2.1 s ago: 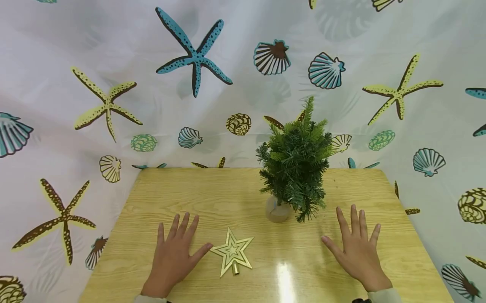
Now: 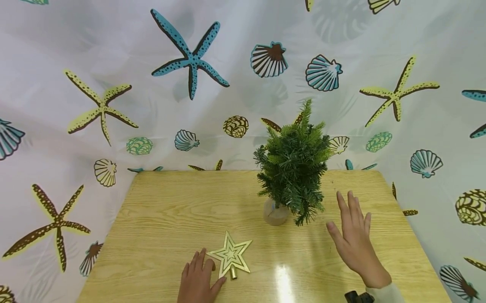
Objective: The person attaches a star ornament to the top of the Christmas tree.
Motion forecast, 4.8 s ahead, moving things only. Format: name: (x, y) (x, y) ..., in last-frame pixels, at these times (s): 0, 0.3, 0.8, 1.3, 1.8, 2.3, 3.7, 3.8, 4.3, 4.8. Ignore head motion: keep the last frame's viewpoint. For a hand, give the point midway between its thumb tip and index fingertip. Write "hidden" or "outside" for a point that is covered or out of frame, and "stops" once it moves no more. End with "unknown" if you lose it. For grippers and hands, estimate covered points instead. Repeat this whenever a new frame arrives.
gold star tree topper: (229, 254) (229, 254) (229, 254) (230, 255) (227, 248) (232, 243) (228, 190) (229, 184) (230, 157) (237, 136)
left hand: (211, 263) (212, 264) (212, 264) (213, 265) (212, 259) (210, 250) (206, 206) (206, 202) (209, 182) (218, 165)
right hand: (311, 200) (311, 195) (310, 183) (306, 177) (307, 176) (305, 175) (307, 164) unknown

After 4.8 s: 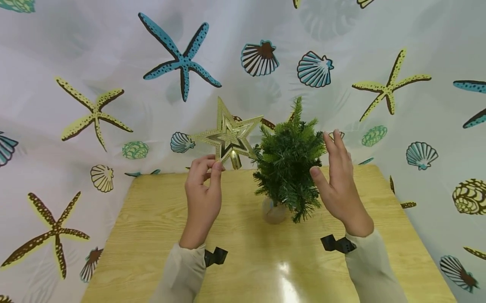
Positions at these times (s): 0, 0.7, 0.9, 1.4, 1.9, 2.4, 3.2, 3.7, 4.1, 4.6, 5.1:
gold star tree topper: (230, 136) (222, 108) (230, 98) (242, 73) (265, 51) (281, 48) (294, 50) (298, 52) (298, 54) (305, 57) (304, 65)
left hand: (212, 166) (209, 143) (215, 135) (226, 116) (244, 97) (255, 96) (263, 97) (265, 98) (266, 99) (269, 102) (266, 105)
right hand: (298, 150) (292, 145) (290, 140) (282, 135) (278, 130) (276, 124) stops

